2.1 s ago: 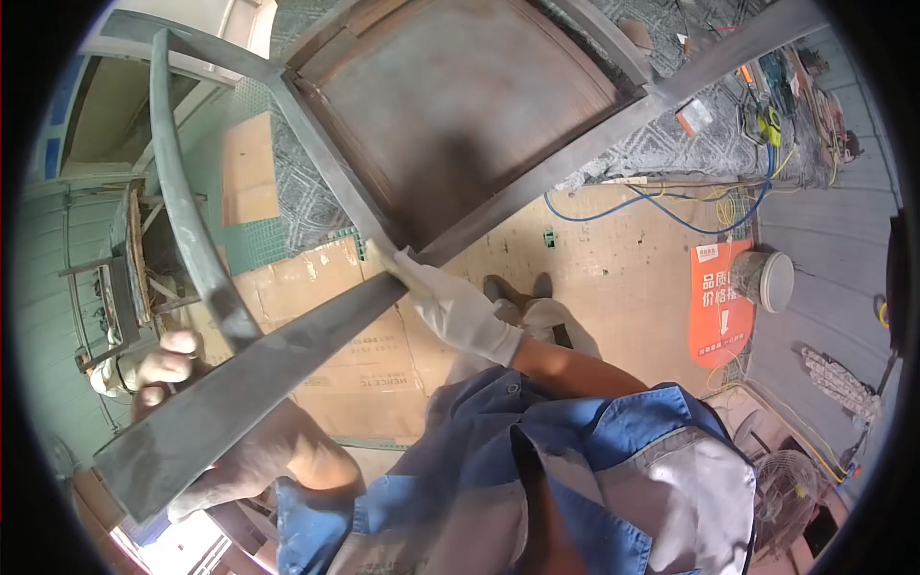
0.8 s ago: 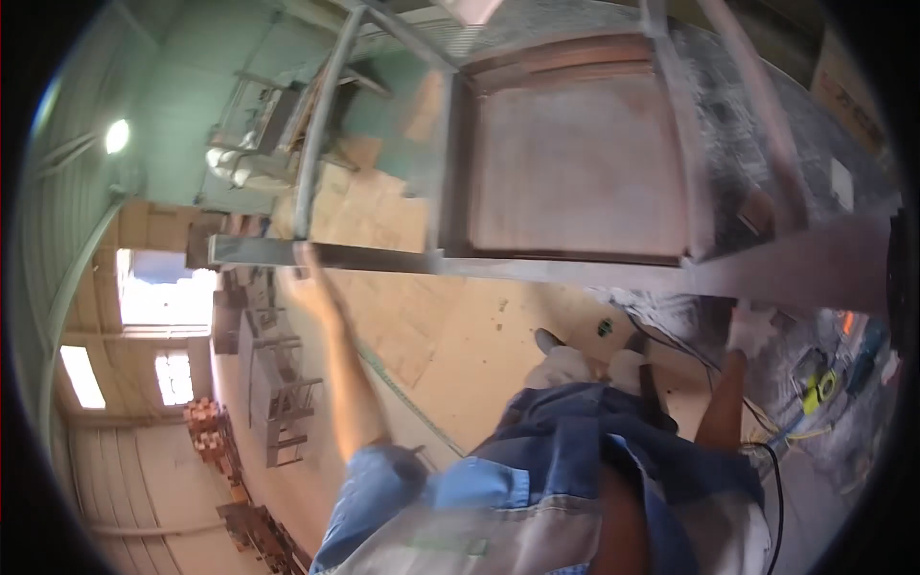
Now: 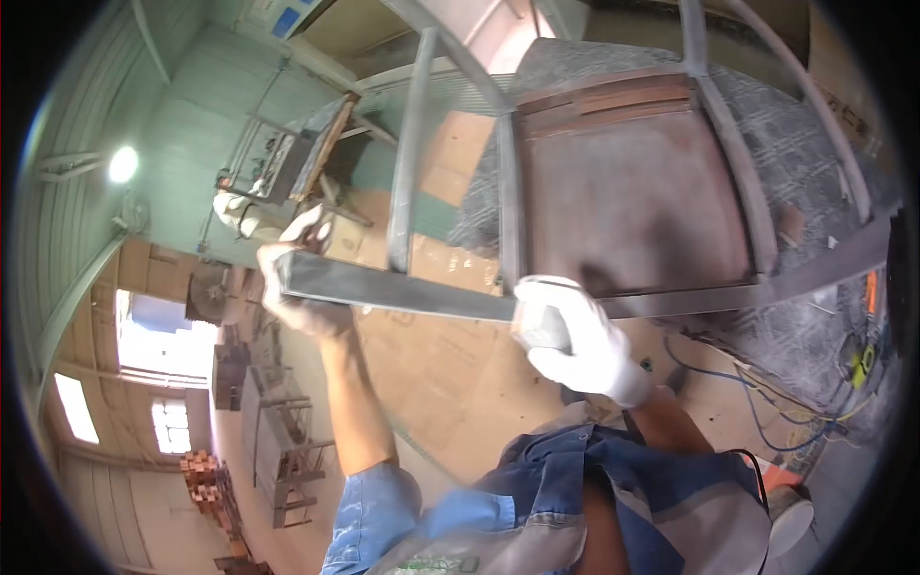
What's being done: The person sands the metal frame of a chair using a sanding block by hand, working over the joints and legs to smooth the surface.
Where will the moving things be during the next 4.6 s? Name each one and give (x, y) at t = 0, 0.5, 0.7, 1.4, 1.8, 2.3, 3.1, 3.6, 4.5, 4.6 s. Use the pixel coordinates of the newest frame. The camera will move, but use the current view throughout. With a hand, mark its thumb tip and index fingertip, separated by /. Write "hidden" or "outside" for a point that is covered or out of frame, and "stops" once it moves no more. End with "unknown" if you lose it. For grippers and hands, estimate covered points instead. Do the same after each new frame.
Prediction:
grey-brown chair frame: (625, 201) (580, 160) (572, 169) (521, 172) (511, 175) (475, 167) (471, 226) (491, 223) (599, 256) (591, 254)
orange-edged sanding block: (540, 325) (309, 190) (322, 228) (303, 228) (260, 252) (263, 263) (305, 317) (315, 312) (486, 318) (535, 319)
left hand: (270, 268)/(299, 246) (273, 285)/(289, 209) (297, 276)/(297, 235) (274, 275)/(292, 198) (274, 287)/(293, 206) (257, 310)/(246, 182) (283, 266)/(330, 199) (281, 267)/(325, 192) (239, 260)/(262, 216) (226, 270)/(250, 228)
right hand: (536, 350)/(534, 293) (355, 336)/(344, 218) (344, 328)/(318, 235) (274, 308)/(275, 193) (314, 315)/(278, 227) (291, 343)/(265, 225) (393, 339)/(385, 300) (389, 333)/(390, 307) (469, 334)/(473, 310) (481, 341)/(500, 305)

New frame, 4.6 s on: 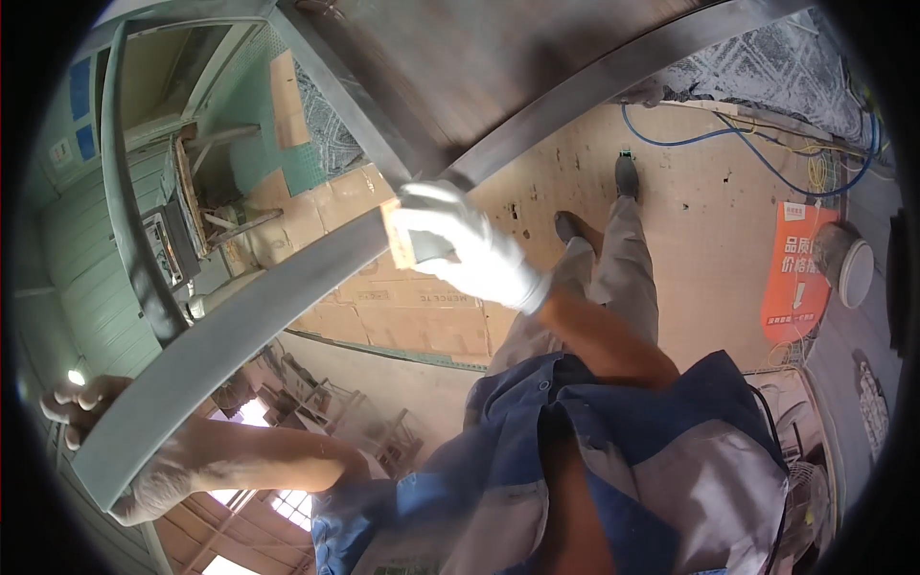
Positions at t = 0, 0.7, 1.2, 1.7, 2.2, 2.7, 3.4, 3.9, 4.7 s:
grey-brown chair frame: (467, 65) (482, 39) (498, 22) outside outside outside outside outside outside
orange-edged sanding block: (414, 234) (391, 227) (319, 294) (373, 260) (326, 344) (221, 381) (156, 459) (324, 250) (311, 272)
left hand: (103, 494)/(76, 440) (122, 483)/(114, 460) (128, 503)/(130, 490) (142, 498)/(148, 489) (138, 510)/(93, 410) (154, 505)/(97, 395) (108, 439)/(112, 349) (132, 481)/(79, 357) (118, 477)/(113, 418)
right hand: (407, 281)/(383, 228) (407, 269)/(383, 202) (358, 341)/(328, 261) (419, 283)/(354, 246) (411, 333)/(295, 323) (318, 392)/(180, 353) (249, 470)/(130, 441) (350, 290)/(300, 220) (344, 317)/(279, 265)

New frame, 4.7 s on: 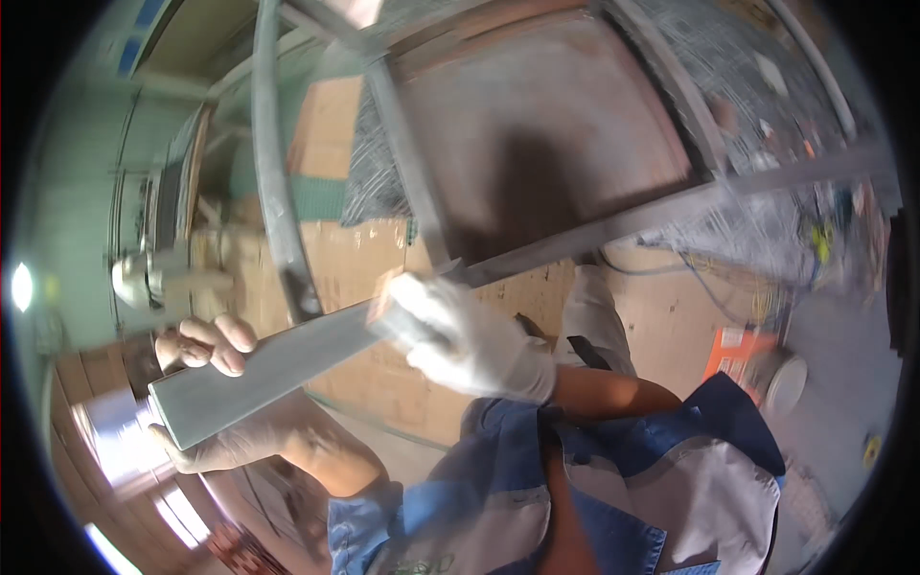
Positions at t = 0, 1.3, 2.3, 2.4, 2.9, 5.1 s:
grey-brown chair frame: (539, 144) (449, 114) (402, 110) (393, 108) (468, 64) (514, 156)
orange-edged sanding block: (402, 310) (413, 334) hidden hidden (388, 299) hidden
left hand: (150, 423)/(181, 361) (178, 523)/(178, 476) (172, 512)/(189, 489) (186, 533)/(196, 480) (213, 512)/(216, 448) (146, 467)/(131, 385)
right hand: (410, 348)/(385, 297) (396, 289)/(369, 286) (410, 271)/(394, 268) (450, 274)/(432, 269) (423, 298)/(400, 294) (480, 269)/(435, 255)

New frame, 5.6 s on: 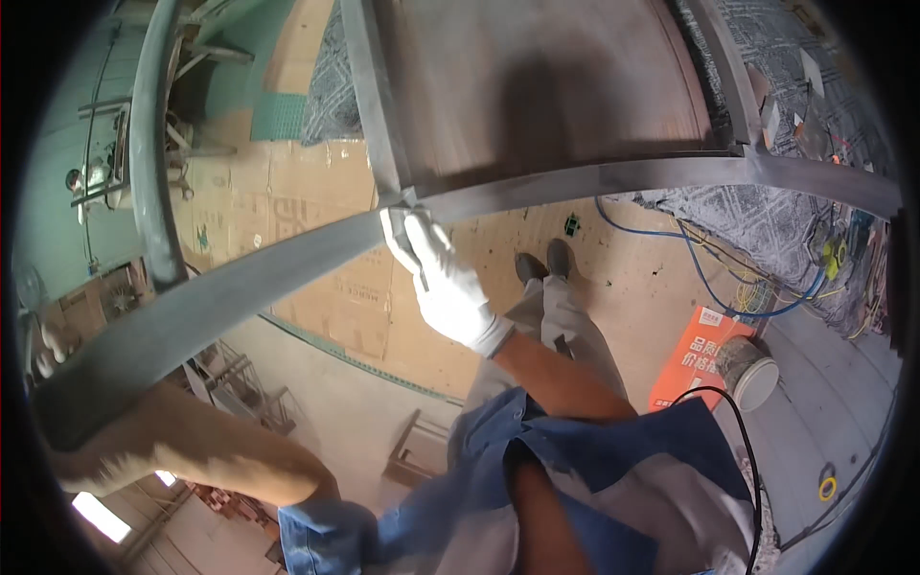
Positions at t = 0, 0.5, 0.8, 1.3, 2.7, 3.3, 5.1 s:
grey-brown chair frame: (539, 79) (555, 88) (560, 46) hidden (272, 37) (517, 80) (523, 100)
flat grey sanding pad with pale edge: (402, 239) (410, 215) (220, 316) (75, 422) (192, 309) (385, 206) (376, 168)
right hand: (427, 229)/(408, 192) (432, 258)/(405, 209) (284, 347)/(226, 286) (178, 436)/(78, 375) (68, 202)/(79, 105) (385, 141)/(392, 111) (391, 199)/(395, 166)

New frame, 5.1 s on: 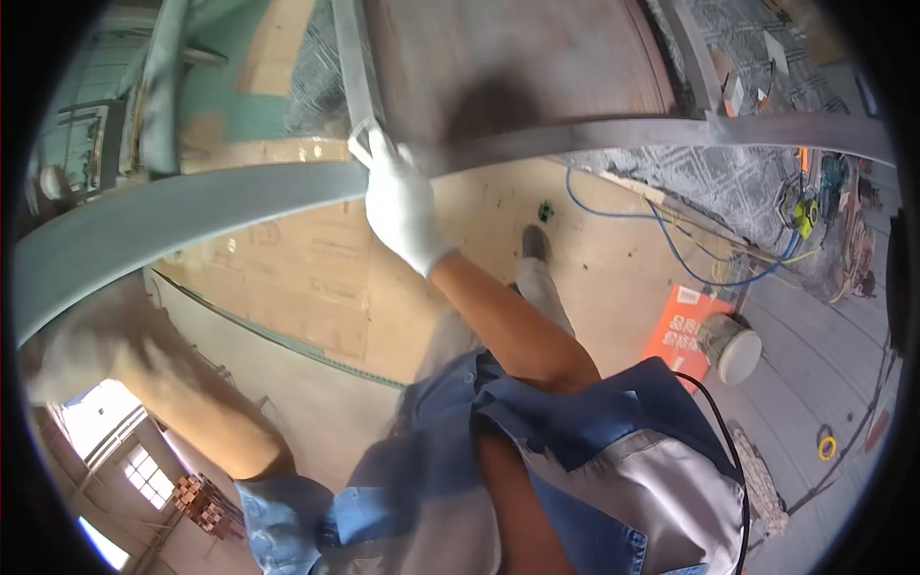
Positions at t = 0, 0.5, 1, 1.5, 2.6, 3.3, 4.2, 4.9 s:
grey-brown chair frame: (517, 65) outside outside outside outside outside outside outside
flat grey sanding pad with pale edge: (365, 147) (282, 151) (188, 112) (164, 145) outside (189, 17) hidden hidden
right hand: (380, 177)/(383, 145) (353, 151)/(310, 117) (212, 124)/(170, 85) (207, 186)/(154, 181) (186, 38)/(178, 19) (194, 25)/(170, 26) unknown

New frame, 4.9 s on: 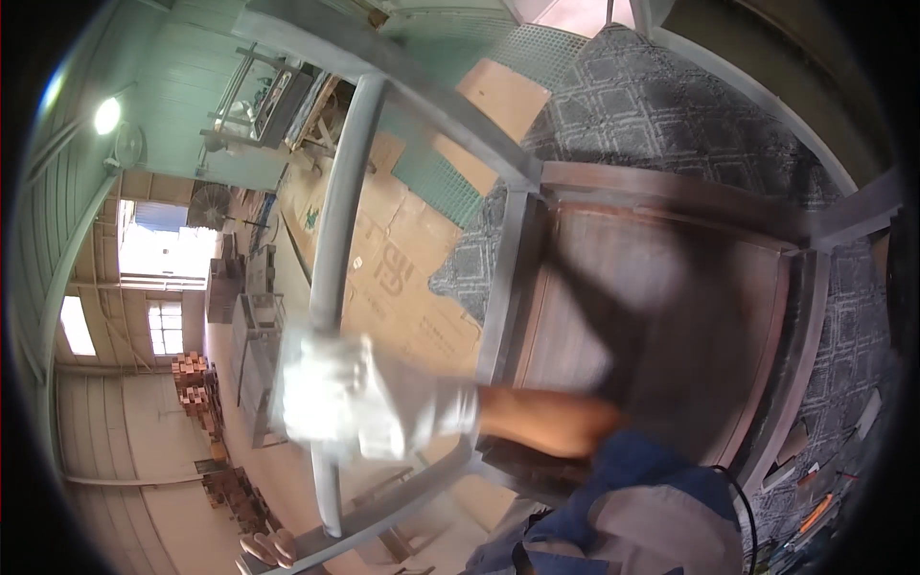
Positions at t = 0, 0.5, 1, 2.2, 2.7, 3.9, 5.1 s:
grey-brown chair frame: (654, 331) (643, 378) (489, 528) (498, 396) (426, 491) (532, 415) (401, 475)
flat grey sanding pad with pale edge: (309, 385) (329, 461) (359, 456) (401, 574) outside outside (278, 384)
left hand: (218, 553)/(248, 551) (237, 546)/(270, 546) (375, 516)/(365, 477) (314, 23)/(342, 21) (234, 318)/(234, 294) (155, 294)/(169, 271) (155, 306)/(173, 287)
right hand: (323, 439)/(297, 399) (313, 438)/(330, 442) (379, 480)/(355, 460) (387, 563)/outside outside outside (292, 370)/(271, 405)

